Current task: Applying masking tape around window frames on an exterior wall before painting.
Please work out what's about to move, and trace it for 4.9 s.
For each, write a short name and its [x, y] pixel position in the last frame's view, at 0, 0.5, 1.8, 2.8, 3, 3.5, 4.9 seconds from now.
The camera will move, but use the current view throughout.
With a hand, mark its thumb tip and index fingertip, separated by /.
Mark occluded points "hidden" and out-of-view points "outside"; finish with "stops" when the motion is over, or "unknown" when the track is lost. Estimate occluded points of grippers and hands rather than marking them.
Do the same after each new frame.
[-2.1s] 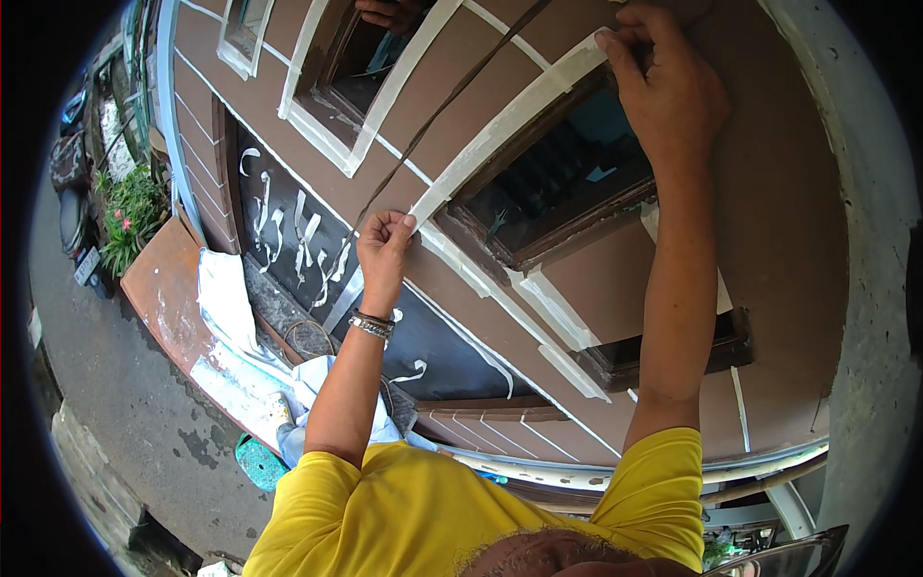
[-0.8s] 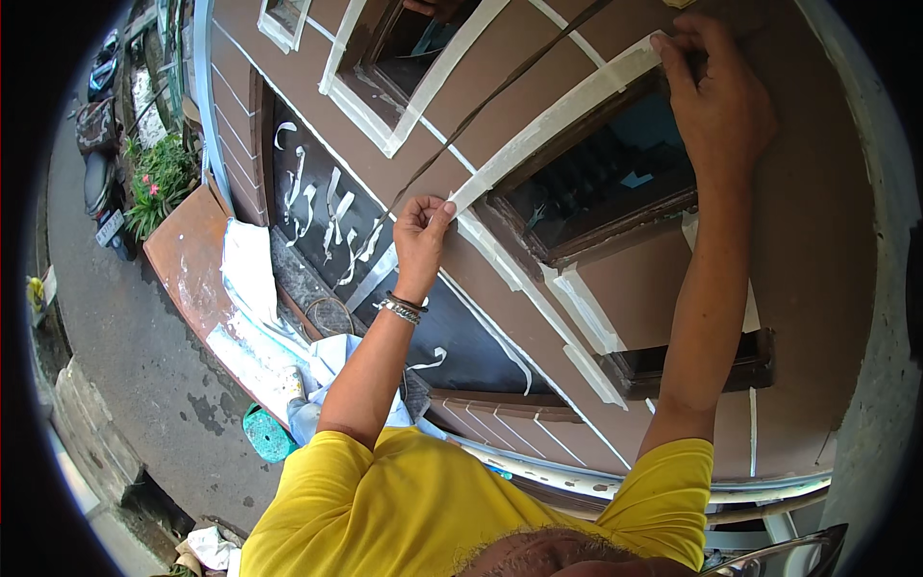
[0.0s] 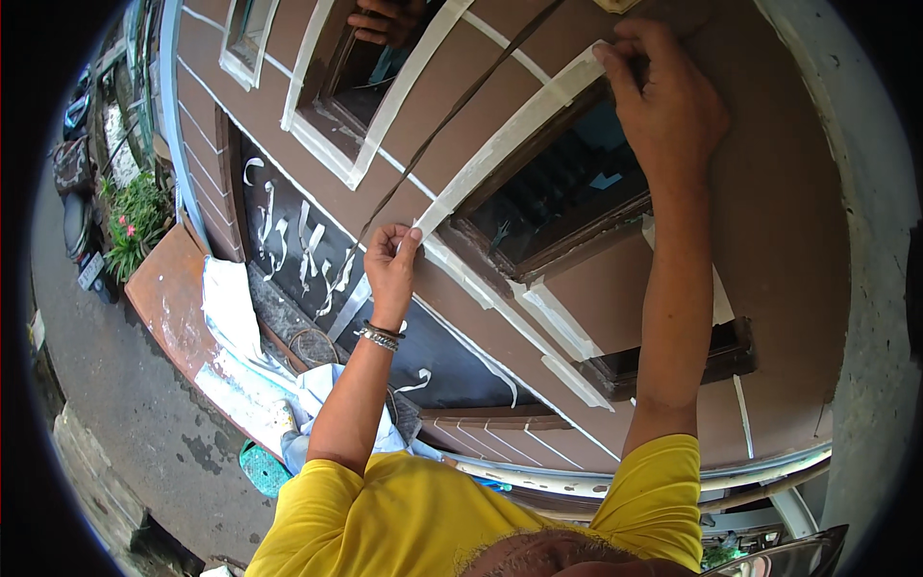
right hand: [598, 50]/[621, 33] [600, 48]/[622, 31] [599, 46]/[624, 28] [602, 43]/[626, 26] [608, 41]/[634, 30] [604, 43]/[629, 29] [602, 134]/[594, 70]

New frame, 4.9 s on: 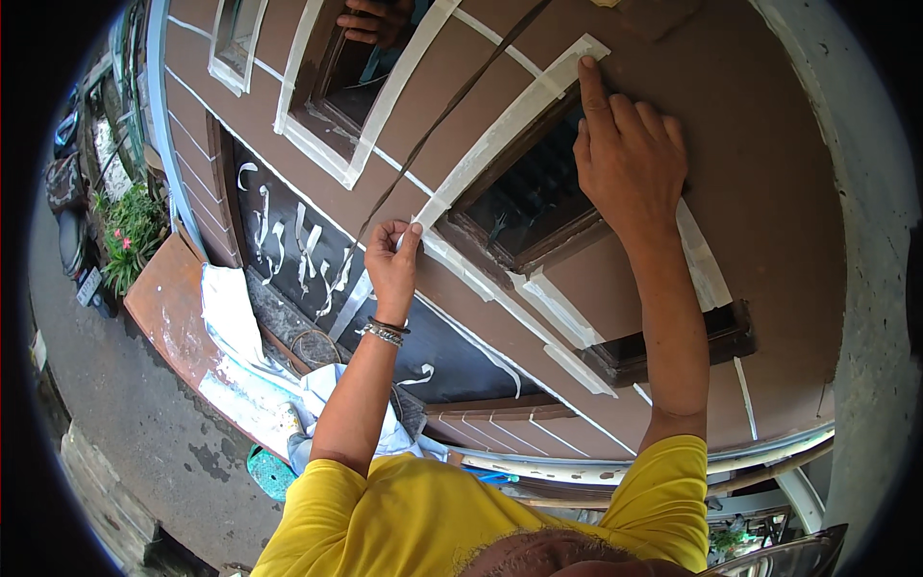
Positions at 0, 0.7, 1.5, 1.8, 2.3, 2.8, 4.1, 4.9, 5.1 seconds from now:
long masking tape strip: [496, 136] [494, 137] [489, 140] [497, 140] [493, 140] [489, 144] [478, 160] stops
small black-handled scissors: hidden hidden hidden hidden hidden hidden [452, 309] [437, 273] [432, 266]
right hand: [593, 125]/[583, 63] [561, 178]/[525, 122] [488, 238]/[451, 206] [472, 251]/[437, 221] [511, 225]/[499, 207] [500, 228]/[492, 221] [474, 315]/[450, 297] [439, 274]/[440, 282] [434, 267]/[435, 278]

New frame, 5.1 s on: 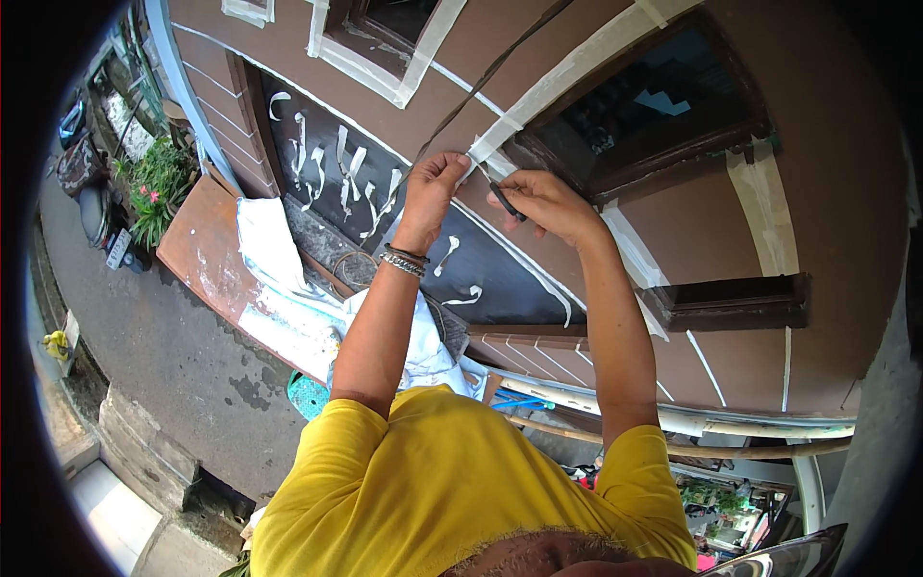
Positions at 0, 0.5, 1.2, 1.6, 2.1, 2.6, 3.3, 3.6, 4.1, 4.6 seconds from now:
long masking tape strip: [560, 76] [591, 47] stops
short masking tape strip: hidden [460, 177] [441, 168] [448, 182] [481, 242] [477, 299] [455, 314] [453, 314] [468, 293] [486, 214]
small black-handled scissors: [495, 189] [492, 197] [515, 358] [505, 374] [500, 298] [502, 330] [466, 343] [458, 336] [503, 346] [514, 275]
left hand: [465, 156]/[472, 164] [461, 160]/[468, 168] [468, 161]/[436, 154] [451, 187]/[440, 173] [471, 246]/[471, 213] [469, 305]/[479, 297] [450, 319]/[457, 314] [445, 317]/[450, 311] [440, 271]/[448, 271] [452, 179]/[459, 178]
right hand: [498, 191]/[497, 202] [497, 203]/[493, 204] [530, 369]/[509, 340] [509, 361]/[500, 358] [479, 287]/[489, 275] [480, 307]/[496, 294] [458, 321]/[469, 320] [457, 322]/[466, 324] [497, 321]/[507, 322] [510, 248]/[526, 245]

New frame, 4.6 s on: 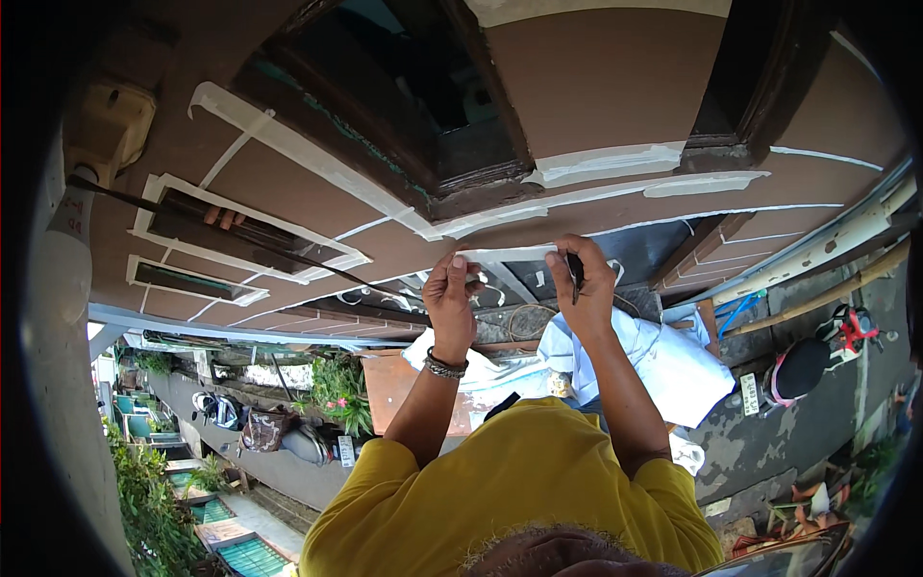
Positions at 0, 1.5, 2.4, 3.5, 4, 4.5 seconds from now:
short masking tape strip: [506, 254] [508, 249] outside [512, 255] [504, 237] [359, 76]
small black-handled scissors: [574, 274] [582, 263] outside [586, 269] [591, 260] [598, 135]
left hand: [459, 260]/[467, 250] [456, 258]/[454, 255] [215, 76]/[216, 79] [460, 261]/[454, 264] [447, 243]/[438, 245] [272, 135]/[271, 139]
right hand: [550, 257]/[558, 242] [557, 243]/[564, 233] outside [563, 252]/[567, 238] [565, 231]/[570, 221] [508, 47]/[502, 35]

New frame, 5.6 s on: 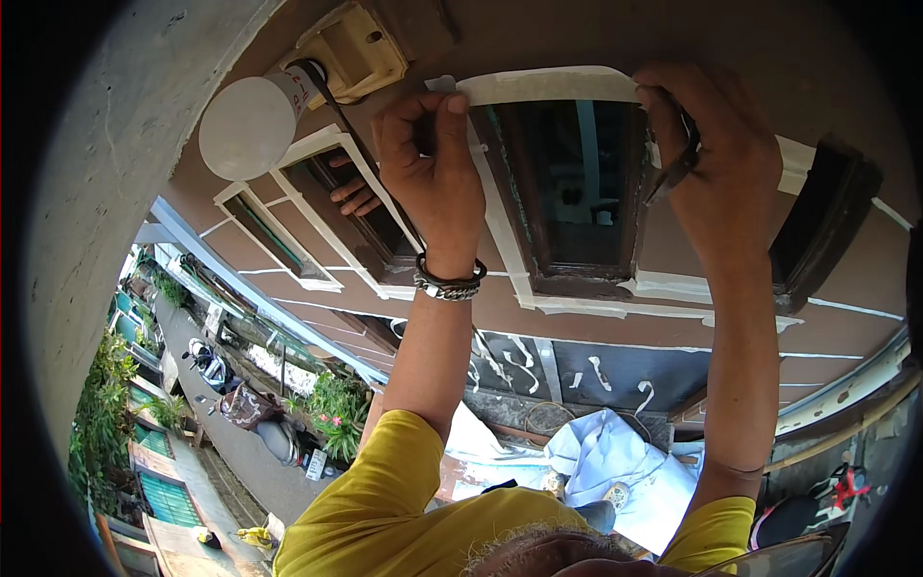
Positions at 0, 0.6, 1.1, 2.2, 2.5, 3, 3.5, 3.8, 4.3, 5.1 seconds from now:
short masking tape strip: [548, 84] [544, 69] [544, 73] [541, 79] [542, 74] [540, 77] [582, 156] [613, 247] [618, 214] [546, 89]
small black-handled scissors: [678, 166] [663, 124] [656, 118] [651, 113] [658, 73] [635, 94] [731, 161] [736, 230] [743, 213] [667, 124]
left hand: [456, 101]/[444, 106] [453, 90]/[442, 96] [454, 91]/[444, 97] [454, 104]/[444, 107] [452, 101]/[443, 99] [450, 104]/[444, 96] [472, 182]/[469, 175] [510, 225]/[510, 209] [539, 227]/[535, 206] [452, 112]/[445, 105]
right hand: [651, 94]/[646, 81] [640, 64]/[637, 47] [641, 63]/[643, 46] [643, 67]/[645, 51] [660, 74]/[656, 62] [663, 65]/[659, 62] [697, 143]/[691, 121] [700, 219]/[695, 213] [700, 197]/[702, 190] [647, 81]/[655, 72]

